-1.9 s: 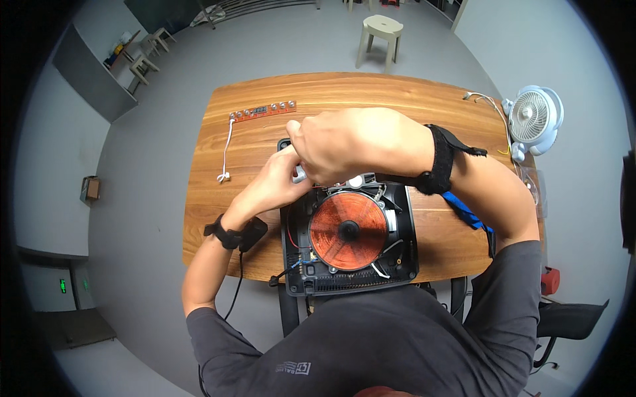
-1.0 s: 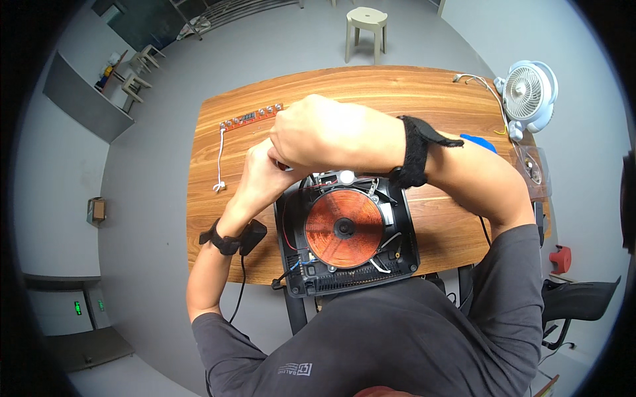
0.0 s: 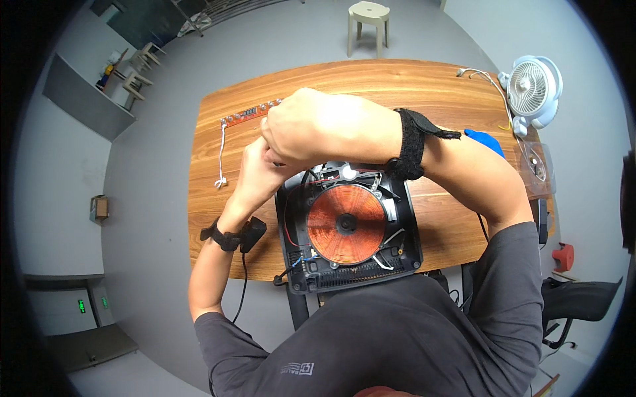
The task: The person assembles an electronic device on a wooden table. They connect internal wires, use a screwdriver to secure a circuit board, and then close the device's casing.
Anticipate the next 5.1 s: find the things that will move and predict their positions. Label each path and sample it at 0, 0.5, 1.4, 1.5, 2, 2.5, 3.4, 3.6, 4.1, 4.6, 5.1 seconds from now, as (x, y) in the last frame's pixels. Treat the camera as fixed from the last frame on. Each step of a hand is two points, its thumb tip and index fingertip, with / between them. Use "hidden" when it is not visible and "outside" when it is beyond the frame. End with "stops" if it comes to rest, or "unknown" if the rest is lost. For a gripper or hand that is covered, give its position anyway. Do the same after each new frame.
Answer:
left hand: (304, 165)/(293, 147) (312, 164)/(302, 153) (311, 164)/(300, 144) (309, 166)/(298, 145) (310, 166)/(300, 139) (315, 169)/(307, 142) (315, 169)/(307, 143) (315, 171)/(306, 142) (311, 170)/(304, 152) (306, 170)/(299, 147) (305, 174)/(297, 148)
right hand: (288, 150)/(294, 144) (298, 145)/(301, 138) (295, 146)/(299, 134) (294, 148)/(301, 139) (300, 152)/(307, 145) (299, 155)/(309, 142) (301, 156)/(315, 146) (303, 157)/(316, 146) (302, 155)/(307, 146) (302, 163)/(310, 148) (294, 167)/(305, 156)

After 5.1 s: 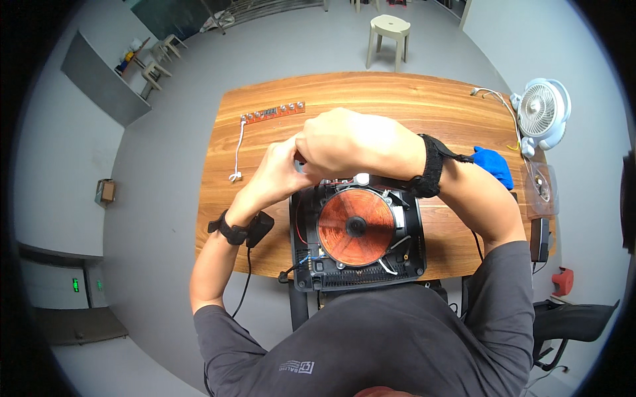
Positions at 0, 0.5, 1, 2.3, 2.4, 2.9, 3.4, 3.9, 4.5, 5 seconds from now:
red-handled screwdriver: hidden hidden hidden (354, 158) (370, 166) (442, 161) (435, 175) (434, 177) (437, 203) (437, 203)
left hand: (321, 175)/(316, 149) (320, 172)/(314, 153) (317, 174)/(315, 162) (346, 164)/(348, 149) (358, 167)/(364, 151) (293, 169)/(280, 160) (297, 181)/(291, 195) (299, 182)/(293, 204) (300, 181)/(296, 199) (298, 182)/(291, 192)
right hand: (314, 165)/(325, 156) (315, 168)/(324, 156) (315, 161)/(321, 154) (365, 167)/(380, 150) (372, 176)/(382, 158) (437, 174)/(448, 173) (430, 188)/(442, 187) (431, 186)/(448, 180) (406, 172)/(421, 195) (407, 168)/(415, 184)

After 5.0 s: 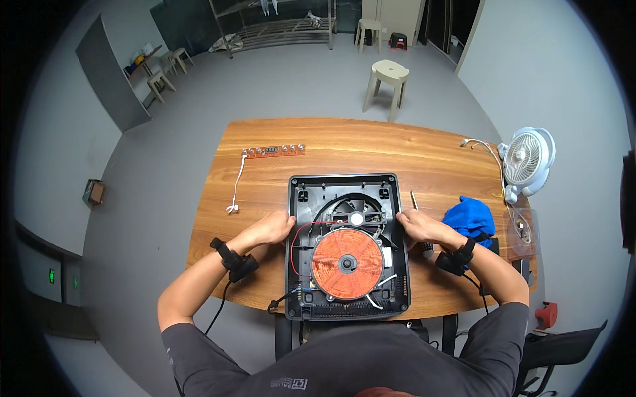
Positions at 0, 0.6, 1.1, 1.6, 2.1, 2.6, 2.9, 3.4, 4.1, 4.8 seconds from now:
orange control circuit board with white cable: (274, 151) (274, 151) (266, 161) (265, 158) (283, 146) (345, 179) (347, 183) (344, 184) stops
left hand: (294, 218)/(285, 227) (289, 204)/(279, 220) (238, 169)/(245, 154) (242, 165)/(248, 156) (252, 158)/(260, 143) (314, 183)/(320, 172) (314, 193)/(320, 179) (311, 193)/(318, 181) (293, 199)/(297, 181) (296, 196)/(296, 181)
right hand: (396, 213)/(403, 228) (395, 210)/(399, 223) (395, 211)/(404, 224) (394, 211)/(402, 226) (393, 211)/(400, 229) (398, 197)/(401, 196) (385, 189)/(383, 173) stops

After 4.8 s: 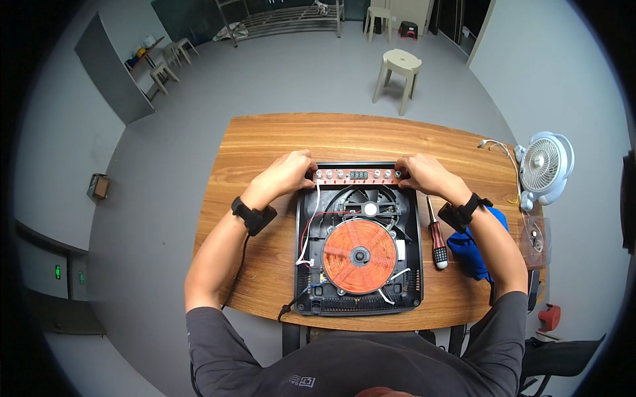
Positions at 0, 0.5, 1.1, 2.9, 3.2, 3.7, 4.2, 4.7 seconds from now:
left hand: (312, 184)/(313, 169) (311, 183)/(314, 167) (312, 185)/(314, 172) (309, 256)/(301, 245) (310, 262)/(307, 255) (313, 260)/(312, 256) (319, 261)/(313, 257) (320, 260)/(313, 256)

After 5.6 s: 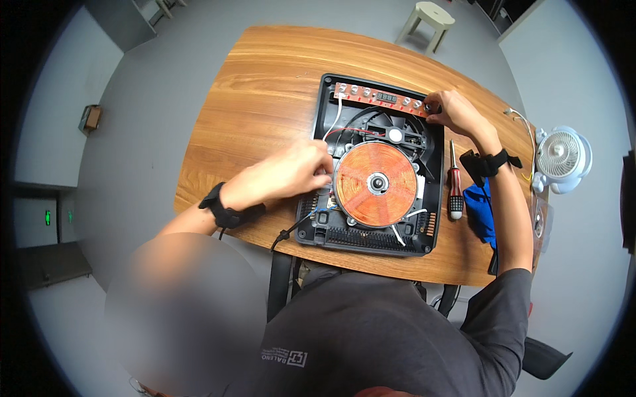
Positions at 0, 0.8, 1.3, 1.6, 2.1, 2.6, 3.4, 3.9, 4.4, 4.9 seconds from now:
left hand: (323, 175)/(324, 169) (323, 148)/(311, 144) (324, 146)/(317, 145) (322, 145)/(314, 144) (321, 145)/(313, 143) (323, 145)/(316, 139) (339, 139)/(344, 129) (293, 77)/(294, 72) (294, 77)/(295, 74) (285, 79)/(286, 78)

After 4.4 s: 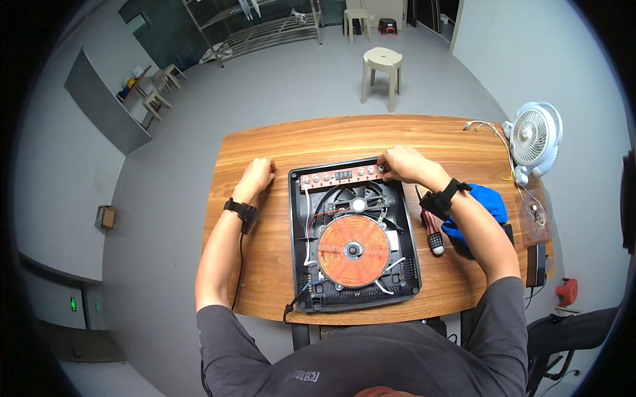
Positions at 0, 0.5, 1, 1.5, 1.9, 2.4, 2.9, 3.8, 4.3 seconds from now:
red-handled screwdriver: (429, 221) (429, 221) (429, 221) (429, 221) (429, 219) (429, 217) (400, 197) (395, 200) (398, 193)
left hand: (272, 174)/(273, 170) (265, 178)/(266, 177) (275, 174)/(275, 173) (300, 179)/(303, 175) (315, 185)/(316, 181) (330, 190)/(331, 187) (338, 189)/(339, 183) (342, 192)/(346, 187) (347, 197)/(353, 183)
right hand: (387, 178)/(382, 165) (385, 177)/(381, 166) (386, 177)/(382, 168) (387, 177)/(380, 159) (417, 202)/(426, 192) (427, 224)/(440, 222) (407, 208)/(405, 193) (401, 211)/(399, 198) (411, 203)/(409, 182)

